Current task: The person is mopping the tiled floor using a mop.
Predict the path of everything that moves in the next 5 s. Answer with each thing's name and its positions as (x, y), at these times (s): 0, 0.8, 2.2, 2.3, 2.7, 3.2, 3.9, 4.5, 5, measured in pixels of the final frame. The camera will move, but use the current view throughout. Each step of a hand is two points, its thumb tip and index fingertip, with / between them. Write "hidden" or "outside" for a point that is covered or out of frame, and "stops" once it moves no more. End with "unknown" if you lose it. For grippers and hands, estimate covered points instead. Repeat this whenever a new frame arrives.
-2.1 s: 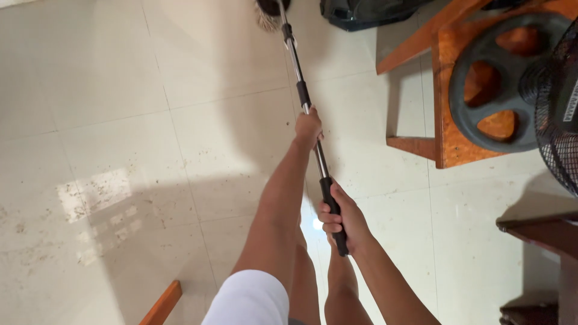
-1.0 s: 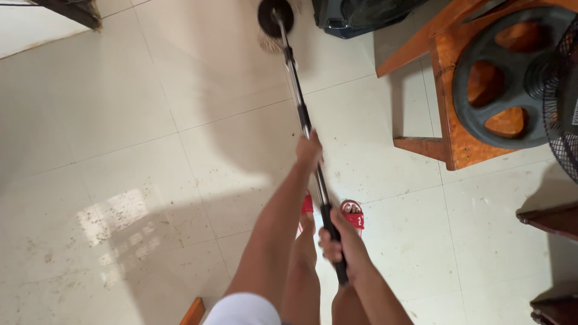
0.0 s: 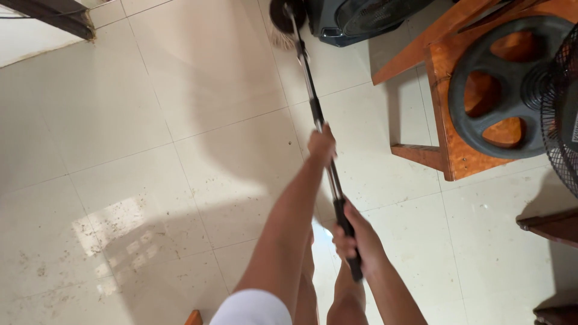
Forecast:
spin mop with metal handle: (316, 110) (339, 170) (449, 217) (473, 231) (477, 217) (453, 209) (449, 267) (364, 212) outside
left hand: (327, 123)/(326, 136) (351, 183)/(354, 194) (541, 293)/(507, 283) outside/(543, 304) (485, 256)/(472, 217) (489, 291)/(509, 264) (509, 316)/(501, 280) (442, 324)/(411, 295) outside
right hand: (349, 205)/(340, 205) (386, 280)/(376, 268) outside/(573, 324) outside outside/(539, 295) (520, 322)/(509, 277) outside/(542, 323) (439, 279)/(411, 246) outside

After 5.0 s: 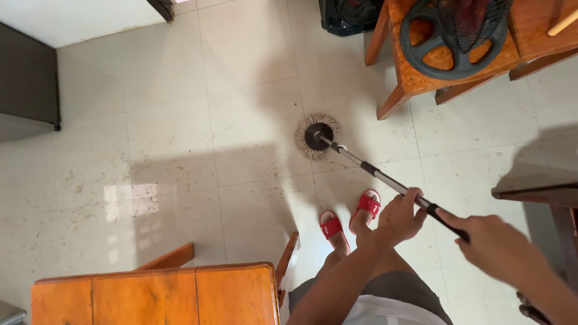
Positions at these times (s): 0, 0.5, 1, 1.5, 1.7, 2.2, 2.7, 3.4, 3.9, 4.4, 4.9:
spin mop with metal handle: (368, 168) (294, 121) (289, 122) (363, 177) (383, 197) (370, 194) (272, 120) (330, 152) (437, 262) (437, 259) (399, 171)
left hand: (422, 213)/(419, 194) (344, 206)/(319, 183) (336, 220)/(315, 196) (412, 228)/(401, 191) (447, 243)/(442, 219) (439, 241)/(413, 206) (337, 237)/(311, 214) (383, 250)/(365, 226) (468, 296)/(465, 289) (447, 284)/(450, 281) (389, 276)/(389, 262)
right hand: (461, 245)/(438, 213) (337, 167)/(325, 150) (336, 171)/(323, 153) (436, 248)/(421, 209) (477, 275)/(457, 234) (457, 251)/(433, 221) (314, 157)/(308, 139) (387, 186)/(378, 169) outside/(494, 311) outside/(475, 307) (426, 225)/(419, 205)

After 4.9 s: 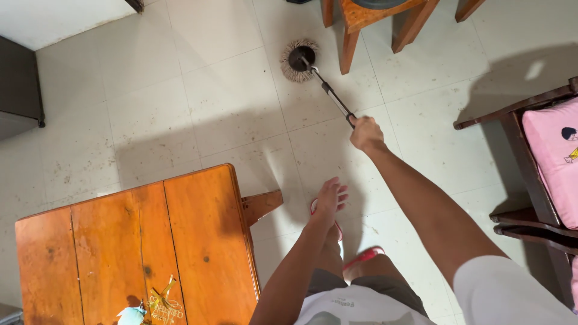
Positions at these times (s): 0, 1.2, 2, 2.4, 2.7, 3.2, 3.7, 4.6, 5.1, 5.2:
spin mop with metal handle: (326, 88) (404, 226) (367, 120) (383, 171) (417, 241) (384, 217) (332, 124) (402, 256) (339, 177) (323, 156)
left hand: (338, 186)/(339, 179) (433, 258)/(425, 257) (373, 245)/(370, 234) (398, 241)/(396, 233) (447, 259)/(420, 240) (407, 234)/(398, 221) (356, 240)/(354, 228) (445, 266)/(418, 247) (378, 225)/(373, 213) (365, 229)/(362, 217)
right hand: (357, 130)/(351, 118) outside/(451, 300) (400, 169)/(392, 151) (436, 237)/(415, 209) outside/(476, 284) (435, 292)/(425, 259) (367, 171)/(354, 150) outside/(476, 308) (392, 230)/(379, 206) (375, 202)/(358, 182)

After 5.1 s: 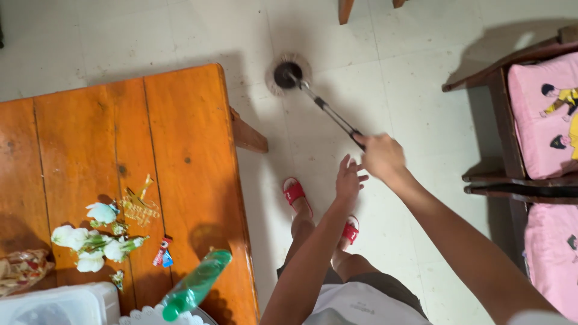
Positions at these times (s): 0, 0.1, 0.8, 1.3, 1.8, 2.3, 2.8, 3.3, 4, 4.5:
spin mop with metal handle: (321, 103) (306, 84) (309, 102) (348, 188) (300, 127) (271, 87) (326, 149) (330, 170) (231, 67) (279, 89)
left hand: (354, 163)/(349, 156) (342, 167)/(339, 160) (342, 169)/(339, 163) (384, 203)/(373, 198) (325, 164)/(335, 162) (310, 193)/(312, 186) (360, 186)/(366, 186) (360, 189)/(357, 185) (247, 147)/(235, 114) (249, 140)/(228, 111)
right hand: (366, 156)/(356, 135) (353, 133)/(338, 115) (359, 159)/(342, 138) (426, 272)/(408, 241) (339, 182)/(331, 162) (310, 135)/(301, 120) (383, 212)/(367, 186) (391, 228)/(378, 204) (271, 97)/(264, 93) (344, 122)/(326, 113)

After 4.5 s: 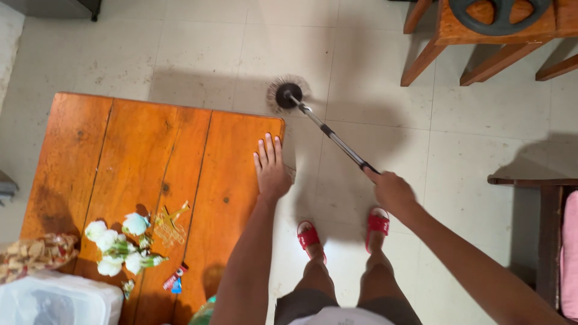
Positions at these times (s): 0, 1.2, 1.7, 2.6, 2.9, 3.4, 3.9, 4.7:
spin mop with metal handle: (327, 131) (264, 65) (285, 74) (318, 87) (277, 60) (264, 52) (335, 94) (298, 80)
left hand: (284, 170)/(273, 139) (290, 148)/(288, 129) (291, 148)/(289, 131) (293, 148)/(291, 130) (296, 149)/(294, 132) (297, 148)/(295, 131) (297, 145)/(295, 126) (299, 140)/(294, 127)
right hand: (380, 185)/(364, 168) (307, 93)/(298, 84) (340, 101)/(331, 95) (384, 117)/(373, 106) (325, 87)/(318, 76) (310, 82)/(299, 73) (423, 126)/(403, 109) (365, 100)/(350, 90)

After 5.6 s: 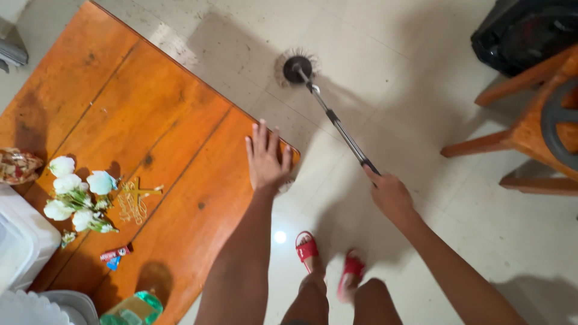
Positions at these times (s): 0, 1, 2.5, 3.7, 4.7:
spin mop with metal handle: (332, 117) (340, 134) (395, 171) (274, 118) (339, 155)
left hand: (289, 150)/(278, 131) (279, 152)/(249, 137) (279, 150)/(251, 136) (284, 153)/(255, 136) (280, 151)/(250, 136)
right hand: (375, 186)/(365, 167) (417, 183)/(399, 166) (531, 230)/(505, 201) (335, 150)/(317, 140) (434, 190)/(409, 176)

